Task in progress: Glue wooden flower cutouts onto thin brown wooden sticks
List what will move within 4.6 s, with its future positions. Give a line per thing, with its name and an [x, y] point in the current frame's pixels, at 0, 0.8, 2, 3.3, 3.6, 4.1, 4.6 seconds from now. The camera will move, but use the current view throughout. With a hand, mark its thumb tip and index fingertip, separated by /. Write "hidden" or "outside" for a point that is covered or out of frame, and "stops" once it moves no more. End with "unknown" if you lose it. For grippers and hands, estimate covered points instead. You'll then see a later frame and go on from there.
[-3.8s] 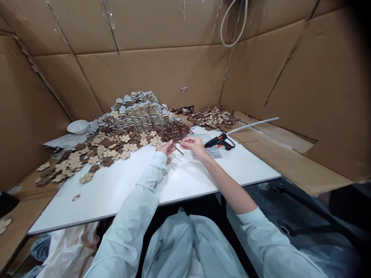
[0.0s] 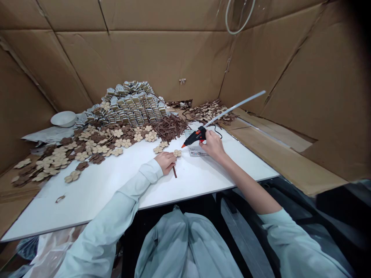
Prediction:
black hot glue gun: [197, 136] [219, 138] [222, 139] stops
light wooden flower cutout: [177, 154] [177, 154] [177, 154] [178, 149] stops
thin brown wooden sticks: [174, 171] [168, 156] [178, 150] [186, 154] stops
left hand: [176, 164]/[177, 165] [170, 146]/[165, 148] unknown
right hand: [201, 141]/[202, 134] [219, 146]/[225, 139] [177, 145]/[176, 147] [183, 149]/[181, 151] [182, 150]/[181, 154] [182, 150]/[183, 155] [181, 150]/[184, 156]

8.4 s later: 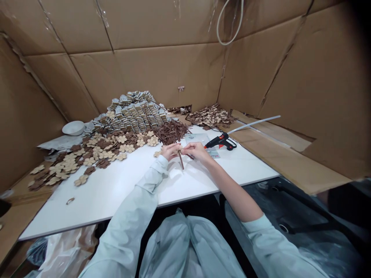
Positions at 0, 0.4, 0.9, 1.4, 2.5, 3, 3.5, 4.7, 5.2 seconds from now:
light wooden flower cutout: [157, 154] [157, 154] [157, 154] [157, 154] [157, 154] [157, 154] hidden [157, 155] [167, 150]
left hand: [180, 146]/[181, 145] [184, 150]/[181, 146] [185, 148]/[183, 147] [184, 147]/[183, 146] [187, 153]/[183, 145] [188, 154]/[184, 149] [157, 136]/[162, 139] [153, 144]/[150, 139] unknown
right hand: [182, 152]/[183, 152] [182, 152]/[183, 151] [183, 152]/[184, 151] [182, 151]/[184, 151] [183, 150]/[182, 150] [183, 150]/[183, 151] [184, 148]/[184, 148] [161, 159]/[156, 156] [171, 156]/[167, 151]

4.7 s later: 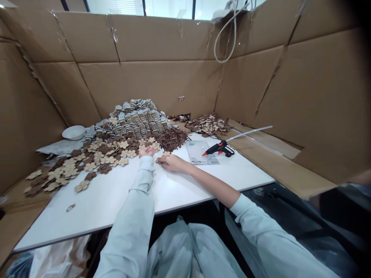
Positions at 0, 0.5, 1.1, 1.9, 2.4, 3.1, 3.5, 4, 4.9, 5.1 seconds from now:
light wooden flower cutout: [159, 161] [169, 156] [178, 162] stops
right hand: [163, 164]/[158, 162] [173, 162]/[169, 157] [176, 152]/[172, 148] [169, 156]/[165, 156] [172, 155]/[166, 152] unknown

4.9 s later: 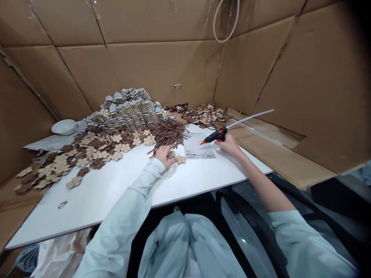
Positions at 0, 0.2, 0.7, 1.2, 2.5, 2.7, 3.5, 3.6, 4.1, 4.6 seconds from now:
black hot glue gun: [216, 136] [211, 134] [183, 141] [182, 143] [195, 144] [195, 144] [215, 139] stops
left hand: [176, 160]/[174, 146] [178, 163]/[176, 147] [173, 164]/[169, 146] [173, 163]/[169, 147] [183, 164]/[178, 158] [183, 164]/[178, 158] [156, 145]/[156, 143] [157, 148]/[155, 147] [171, 143]/[165, 143] [163, 137]/[162, 139]
right hand: [216, 141]/[218, 139] [209, 141]/[213, 136] [190, 146]/[189, 140] [191, 148]/[190, 141] [202, 148]/[201, 143] [203, 148]/[201, 143] [212, 141]/[219, 140] [211, 142]/[218, 140] [221, 152]/[229, 146] [196, 142]/[197, 137]

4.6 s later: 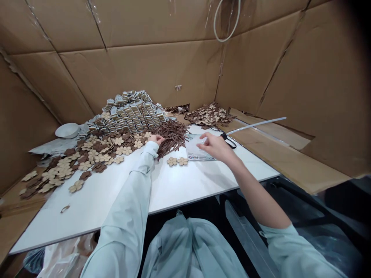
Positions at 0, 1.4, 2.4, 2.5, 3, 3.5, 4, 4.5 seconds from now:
light wooden flower cutout: [172, 161] [172, 161] [174, 163] [173, 162] [171, 156] [171, 149] stops
thin brown wooden sticks: [164, 141] [172, 153] [181, 153] [181, 154] [181, 158] stops
left hand: [164, 140]/[164, 141] [170, 144]/[169, 145] [173, 158]/[172, 157] [173, 159]/[172, 158] [173, 154]/[169, 154] [172, 145]/[168, 145] [176, 145]/[175, 143] [176, 147]/[173, 143]
right hand: [198, 144]/[200, 139] [170, 147]/[170, 150] [178, 145]/[180, 150] [178, 145]/[181, 151] [177, 149]/[178, 153] [176, 152]/[179, 156] stops

